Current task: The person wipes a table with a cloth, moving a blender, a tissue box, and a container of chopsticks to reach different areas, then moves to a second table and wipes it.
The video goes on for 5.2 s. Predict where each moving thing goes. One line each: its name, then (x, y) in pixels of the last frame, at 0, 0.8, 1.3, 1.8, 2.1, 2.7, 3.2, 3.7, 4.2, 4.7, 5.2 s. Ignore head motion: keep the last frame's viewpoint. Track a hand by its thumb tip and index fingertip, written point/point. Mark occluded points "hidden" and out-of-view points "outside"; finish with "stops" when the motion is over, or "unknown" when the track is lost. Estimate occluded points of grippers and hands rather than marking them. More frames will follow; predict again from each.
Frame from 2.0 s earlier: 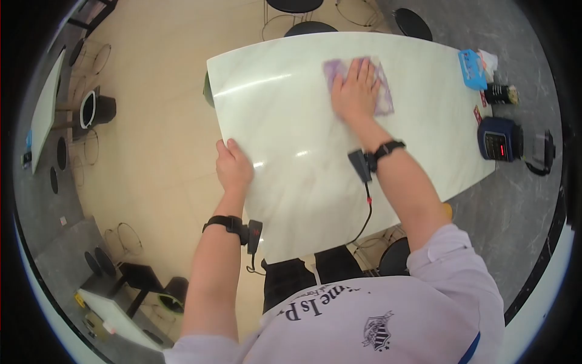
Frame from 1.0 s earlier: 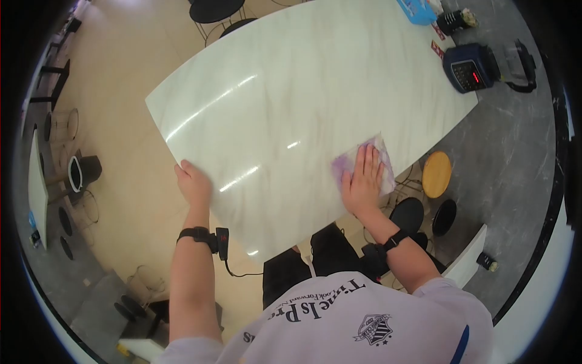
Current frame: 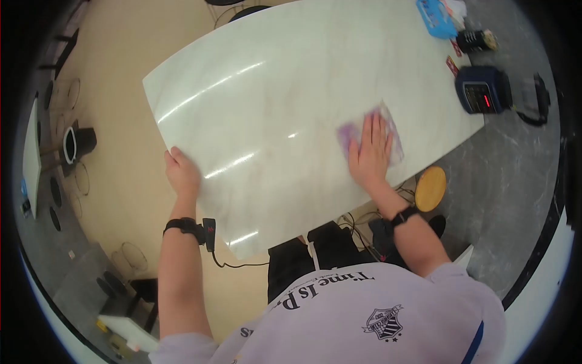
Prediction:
purple and white checkered cloth: (371, 139) (349, 20) (383, 76) (410, 126) (385, 31) (424, 97) (435, 95) (414, 21) (433, 47) (449, 122) (483, 123)
left hand: (174, 147)/(177, 149) (169, 153)/(168, 154) (164, 161)/(163, 161) (167, 154)/(168, 157) (162, 158)/(161, 159) (157, 159)/(159, 158) (324, 131)/(308, 77) (342, 150)/(331, 92) (345, 147)/(331, 90) (345, 149)/(333, 90) (348, 135)/(344, 87)
right hand: (355, 141)/(370, 116) (328, 7)/outside (365, 79)/(378, 55) (393, 127)/(411, 106) (367, 21)/(384, 10) (410, 97)/(423, 78) (418, 92)/(432, 76) (402, 11)/(414, 5) (421, 38)/(435, 31) (438, 124)/(447, 107) (476, 119)/(484, 117)

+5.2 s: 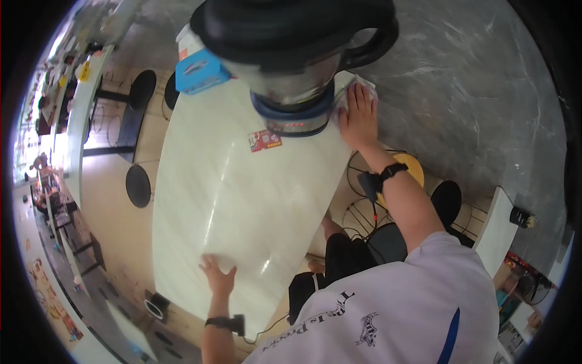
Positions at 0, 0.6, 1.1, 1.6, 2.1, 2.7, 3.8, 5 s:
purple and white checkered cloth: (356, 98) (354, 112) (353, 112) (354, 97) (317, 159) (299, 167) stops
dark blue blender with glass jug: (291, 59) (253, 68) (252, 54) (279, 41) (311, 39) stops
blue tissue box: (200, 72) (200, 72) (200, 72) (200, 72) (200, 72) (200, 72) (217, 63) (215, 54)
white and orange tissue pack: (189, 43) (189, 43) (189, 43) (189, 43) (189, 43) (189, 43) (187, 56) (211, 32)
small red card: (265, 140) (265, 140) (265, 140) (265, 140) (265, 140) (247, 94) stops
left hand: (236, 269)/(208, 249) (306, 131)/(276, 111) (302, 122)/(277, 102) (301, 109)/(273, 89) (227, 200)/(215, 188) (224, 92)/(224, 82) (205, 71)/(176, 56) (206, 310)/(207, 311)
right hand: (343, 109)/(353, 87) (343, 120)/(360, 99) (342, 120)/(358, 100) (340, 107)/(348, 81) (302, 176)/(302, 147) (284, 183)/(285, 151) (285, 187)/(287, 156) (285, 180)/(284, 151)

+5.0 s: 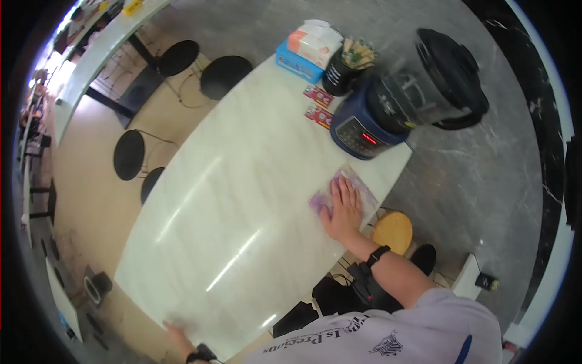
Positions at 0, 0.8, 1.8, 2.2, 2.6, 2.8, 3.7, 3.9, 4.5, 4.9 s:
purple and white checkered cloth: (344, 198) (336, 197) (130, 281) (145, 226) (261, 111) (257, 123) (159, 290) (190, 234) (283, 174) (176, 306)
left hand: (169, 319)/(168, 319) (170, 327)/(162, 324) (188, 342)/(191, 336) (193, 350)/(198, 341) (191, 352)/(197, 345) (190, 351)/(199, 345) (197, 344)/(197, 341) (196, 344)/(192, 341) (194, 344)/(197, 340) (194, 347)/(196, 342)
right hand: (327, 208)/(337, 181) (318, 201)/(328, 177) (128, 295)/(117, 279) (135, 243)/(129, 221) (240, 111)/(251, 89) (237, 124)/(250, 102) (154, 302)/(143, 284) (178, 247)/(172, 222) (262, 172)/(277, 149) (170, 311)/(162, 297)

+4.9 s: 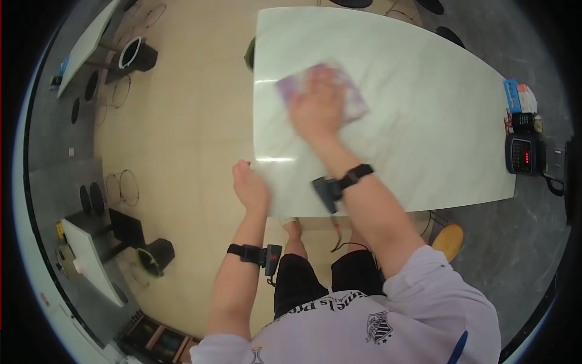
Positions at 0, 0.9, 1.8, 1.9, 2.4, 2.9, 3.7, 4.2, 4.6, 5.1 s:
purple and white checkered cloth: (322, 96) (496, 164) (275, 177) (298, 196) (488, 188) (507, 186) (469, 88) (459, 51) (363, 16) (266, 25)
left hand: (243, 165)/(246, 165) (221, 166)/(221, 164) (216, 183)/(233, 174) (227, 188)/(240, 180) (224, 183)/(215, 180) (215, 197)/(208, 186) (247, 191)/(245, 192) (240, 205)/(244, 200) (243, 183)/(253, 182) (227, 243)/(234, 235)
right hand: (300, 92)/(321, 70) (493, 153)/(501, 149) (251, 192)/(254, 163) (280, 208)/(284, 179) (485, 183)/(495, 176) (503, 182)/(509, 183) (463, 78)/(471, 71) (452, 43)/(453, 43) (350, 8)/(357, 11) (258, 27)/(261, 25)

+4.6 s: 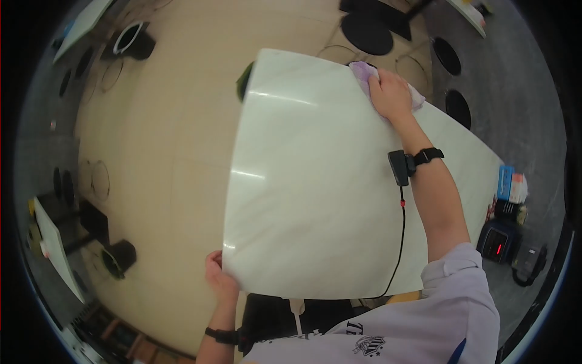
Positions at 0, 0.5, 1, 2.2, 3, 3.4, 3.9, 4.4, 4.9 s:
purple and white checkered cloth: (385, 86) (266, 70) (236, 234) (244, 265) (435, 275) (470, 271) (454, 274) (447, 265) (478, 210)
left hand: (212, 255)/(221, 247) (193, 294)/(199, 284) (174, 293)/(181, 283) (190, 272)/(196, 260) (180, 233)/(170, 221) (184, 251)/(173, 243) (192, 262)/(182, 253) (299, 280)/(293, 258) (323, 264)/(315, 219)
right hand: (374, 72)/(380, 75) (256, 71)/(260, 66) (227, 254)/(230, 249) (231, 283)/(221, 271) (426, 282)/(428, 276) (467, 273)/(476, 269) (455, 274)/(457, 276) (442, 263)/(454, 253) (474, 204)/(483, 194)

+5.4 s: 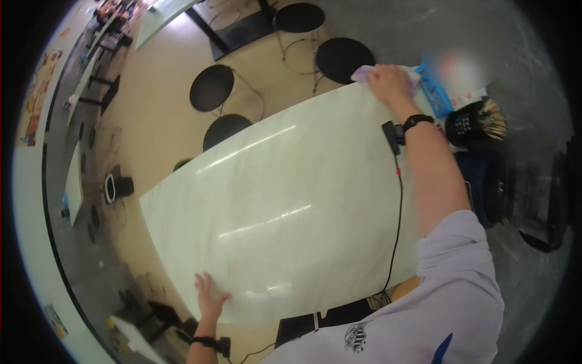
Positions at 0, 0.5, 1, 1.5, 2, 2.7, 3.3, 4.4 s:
purple and white checkered cloth: (386, 78) (278, 118) (159, 191) (186, 277) (187, 281) (128, 218) (71, 111) outside
left hand: (231, 299)/(205, 273) (234, 297)/(208, 272) (213, 306)/(198, 290) (169, 353)/(175, 356) (141, 321)/(144, 322) (120, 271)/(123, 272) (97, 163)/(100, 164) (135, 31)/(136, 27)
right hand: (372, 73)/(377, 73) (259, 118)/(270, 116) (150, 195)/(152, 185) (185, 278)/(174, 265) (180, 282)/(179, 266) (123, 211)/(125, 200) (65, 98)/(69, 95) (168, 9)/(177, 2)

